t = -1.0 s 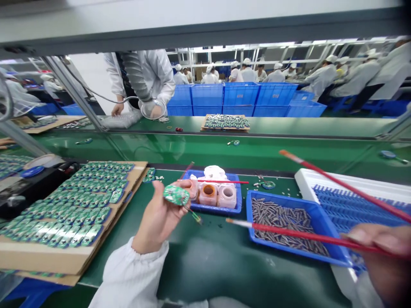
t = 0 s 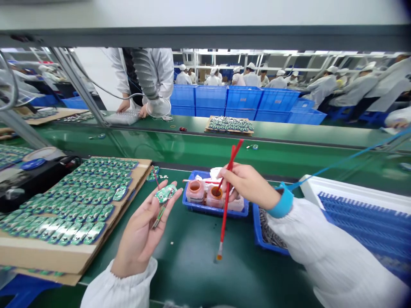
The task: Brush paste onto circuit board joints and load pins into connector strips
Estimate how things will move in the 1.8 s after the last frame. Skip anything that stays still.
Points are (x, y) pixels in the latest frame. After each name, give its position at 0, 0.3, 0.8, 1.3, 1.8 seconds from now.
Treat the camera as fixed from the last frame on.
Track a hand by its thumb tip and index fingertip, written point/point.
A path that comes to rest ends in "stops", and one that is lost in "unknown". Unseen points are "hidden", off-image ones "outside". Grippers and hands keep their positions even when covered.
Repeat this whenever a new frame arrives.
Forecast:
green circuit board with wires: (166, 193) (168, 199) (180, 197) (188, 198) (201, 202)
red-handled paintbrush: (227, 202) (224, 206) (247, 199) (254, 202) (345, 242)
red-handled paintbrush: (230, 165) (223, 172) (254, 157) (269, 168) (374, 194)
blue wrist-strap grounding cord: (353, 157) (358, 154) (383, 166) outside hidden
left hand: (159, 195)/(163, 183) (160, 196)/(170, 190) (172, 197)/(179, 196) (182, 199)/(188, 195) (196, 201)/(202, 190)
right hand: (220, 173)/(220, 181) (215, 178)/(217, 187) (240, 164)/(237, 173) (254, 168)/(247, 179) (344, 199)/(321, 208)

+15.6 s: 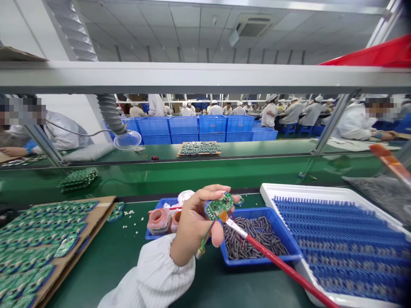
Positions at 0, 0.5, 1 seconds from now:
green circuit board with wires: (220, 207) (211, 194) (221, 201)
left hand: (227, 236)/(223, 199) (215, 201)/(220, 187) (227, 212)/(226, 198)

